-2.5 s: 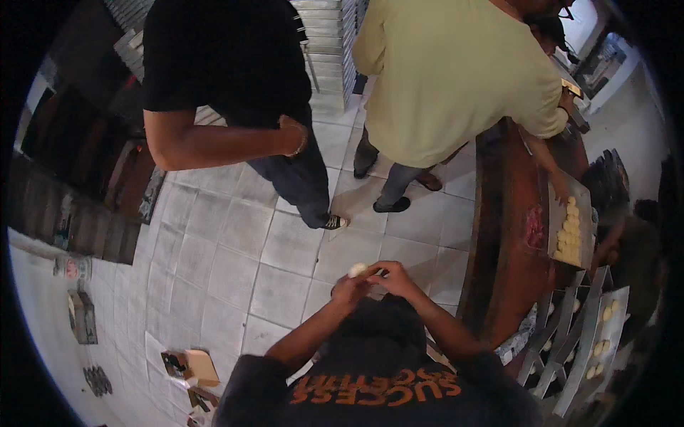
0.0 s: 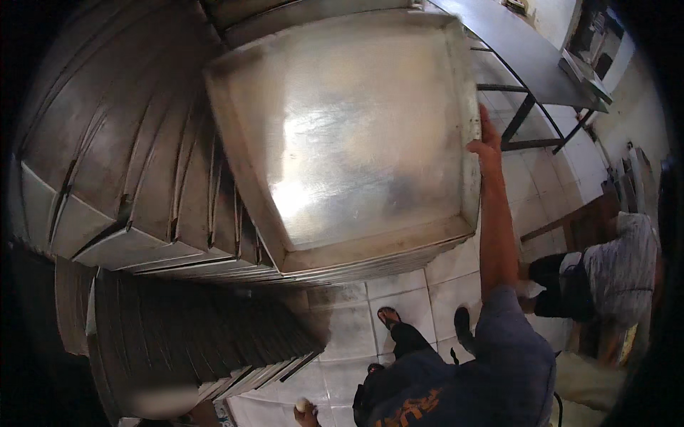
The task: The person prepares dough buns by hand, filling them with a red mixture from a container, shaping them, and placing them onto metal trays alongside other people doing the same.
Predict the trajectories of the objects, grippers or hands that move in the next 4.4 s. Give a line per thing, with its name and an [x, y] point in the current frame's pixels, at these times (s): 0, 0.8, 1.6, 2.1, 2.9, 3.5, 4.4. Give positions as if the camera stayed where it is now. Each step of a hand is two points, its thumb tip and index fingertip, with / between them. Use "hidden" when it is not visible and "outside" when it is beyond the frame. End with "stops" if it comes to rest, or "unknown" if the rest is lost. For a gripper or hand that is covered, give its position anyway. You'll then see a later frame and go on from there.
large metal baking tray: [353, 144] [428, 369] outside hidden hidden hidden hidden
pale dough ball: [302, 406] hidden outside [560, 415] hidden hidden hidden
left hand: [303, 407]/[303, 402] outside/[276, 417] unknown
right hand: [469, 144]/[471, 108] outside/[536, 423] unknown

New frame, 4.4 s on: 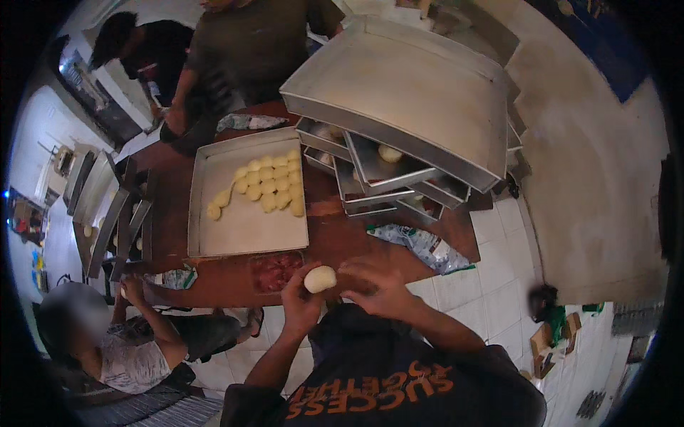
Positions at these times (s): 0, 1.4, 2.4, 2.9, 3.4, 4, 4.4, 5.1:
pale dough ball: [320, 280] [395, 262] [445, 256] [464, 249] [521, 136] [454, 144] stops
pale dough ball: hidden hidden hidden hidden hidden hidden [267, 204] [233, 230]
left hand: [332, 287]/[323, 264] [389, 269]/[390, 262] [443, 265]/[448, 257] [438, 270]/[434, 257] [366, 288]/[350, 278] [358, 288]/[345, 280] [266, 240]/[257, 235] [237, 220]/[244, 217]
right hand: [349, 287]/[346, 271] [403, 250]/[386, 251] [450, 249]/[429, 253] [470, 246]/[452, 237] [528, 140]/[519, 112] [473, 145]/[463, 135] [479, 271]/[463, 258] [354, 281]/[356, 271]

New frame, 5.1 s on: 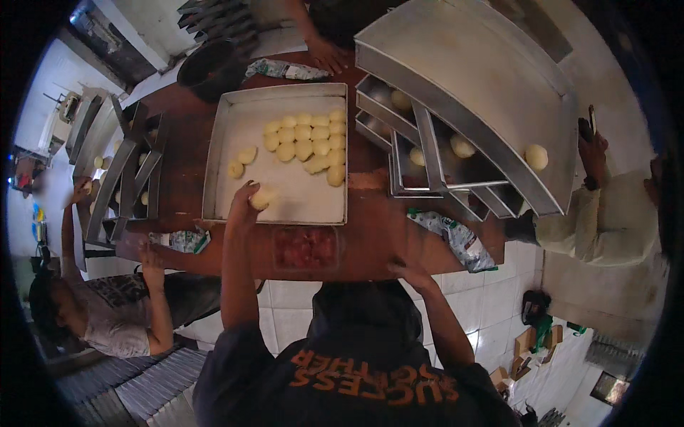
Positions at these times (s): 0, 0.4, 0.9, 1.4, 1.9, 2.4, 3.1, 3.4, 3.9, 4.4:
pale dough ball: [261, 199] [408, 254] [387, 247] [389, 226] [391, 231] [402, 229] [360, 231] [384, 231] [434, 236] [439, 229]
left hand: [266, 187]/[272, 182] [405, 251]/[406, 235] [387, 253]/[383, 244] [387, 226]/[387, 222] [384, 227]/[385, 221] [382, 227]/[396, 218] [371, 226]/[371, 212] [385, 231]/[386, 216] [443, 231]/[440, 222] [446, 232]/[446, 226]
right hand: [386, 266]/[387, 254] [405, 262]/[405, 237] [428, 236]/[433, 213] [434, 227]/[433, 213] [437, 230]/[430, 213] [416, 221]/[412, 209] [374, 248]/[374, 234] [395, 246]/[401, 233] [446, 246]/[451, 235] [445, 247]/[452, 235]

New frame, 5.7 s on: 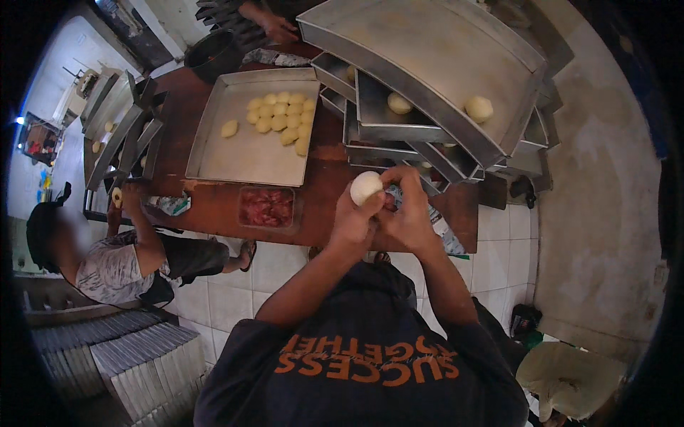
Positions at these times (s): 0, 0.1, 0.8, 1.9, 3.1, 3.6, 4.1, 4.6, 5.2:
pale dough ball: [367, 188] [372, 186] [382, 198] [407, 220] [500, 74] stops
pale dough ball: hidden hidden hidden hidden [291, 141] [263, 189] [360, 226] [358, 208] [347, 203]
silver and green filling bag: [439, 225] [439, 225] [439, 225] [439, 225] [439, 225] [439, 225] [420, 212] [419, 220] [416, 214]
left hand: [379, 193]/[379, 180] [378, 194]/[381, 183] [381, 208]/[381, 179] [377, 224]/[349, 179] [292, 150]/[276, 145] [271, 191]/[272, 179] [357, 230]/[358, 221] [354, 205]/[358, 202] [332, 202]/[344, 195]
right hand: [379, 201]/[385, 188] [385, 202]/[387, 189] [406, 196]/[408, 182] [422, 210]/[405, 195] [377, 217]/[375, 203] [378, 217]/[382, 211] [394, 207]/[399, 189] [406, 208]/[396, 193] [383, 197]/[384, 181]

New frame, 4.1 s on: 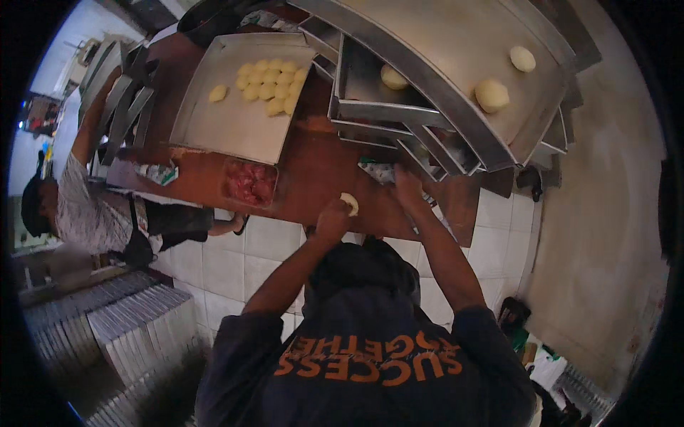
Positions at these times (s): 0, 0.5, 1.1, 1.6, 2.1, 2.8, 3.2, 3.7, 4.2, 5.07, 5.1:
pale dough ball: [348, 204] [347, 183] [335, 179] [327, 145] [328, 159] [347, 161] [350, 162] [325, 161] [304, 160] [426, 231] [430, 233]
silver and green filling bag: [417, 194] [414, 206] [407, 201] [422, 210] stops
left hand: [345, 207]/[347, 198] [344, 181]/[350, 177] [317, 179]/[332, 170] [296, 150]/[324, 140] [323, 155]/[323, 147] [347, 159]/[357, 152] [348, 164]/[366, 162] [320, 173]/[339, 167] [301, 172]/[313, 159] [425, 239]/[447, 235] [429, 239]/[449, 236]
right hand: [388, 186]/[396, 167] [400, 189]/[392, 172] [374, 177]/[378, 159] [330, 154]/[327, 138] [326, 168]/[329, 153] [356, 173]/[355, 159] [352, 187]/[357, 171] [339, 183]/[336, 174] [305, 181]/[303, 169] [454, 222]/[434, 215] [460, 224]/[437, 217]

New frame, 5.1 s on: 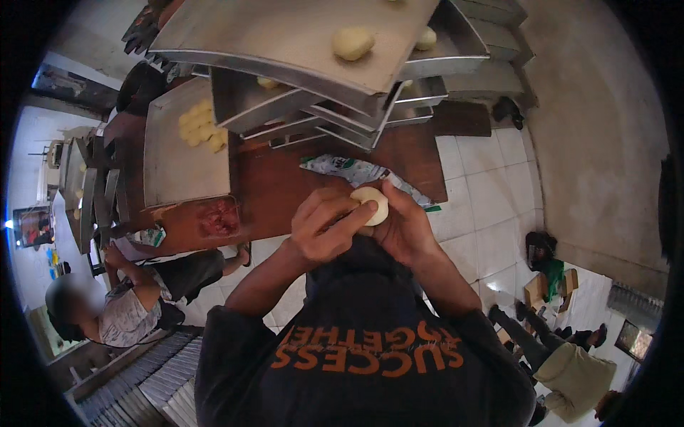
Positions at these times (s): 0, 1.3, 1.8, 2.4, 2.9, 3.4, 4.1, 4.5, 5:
pale dough ball: [370, 206] outside outside stops
pale dough ball: hidden [205, 142] [219, 137] [227, 183] [295, 194] [297, 182] [259, 178] [252, 177] [254, 175]
silver and green filling bag: [366, 173] [366, 173] [366, 173] [366, 173] [348, 180] [358, 182] [364, 183] stops
left hand: [355, 215]/[366, 205] [230, 234]/[225, 227] [231, 134]/[216, 135] [233, 187]/[223, 173] [305, 202]/[300, 200] [296, 183]/[301, 179] [246, 190]/[260, 176] [245, 174]/[254, 165] [252, 169]/[264, 164]
right hand: [385, 187]/[360, 189] outside [278, 187]/[270, 175] [343, 173]/[342, 150] [341, 174]/[342, 156] [348, 173]/[339, 157] [270, 173]/[269, 162] [255, 180]/[253, 166] [267, 182]/[262, 168]

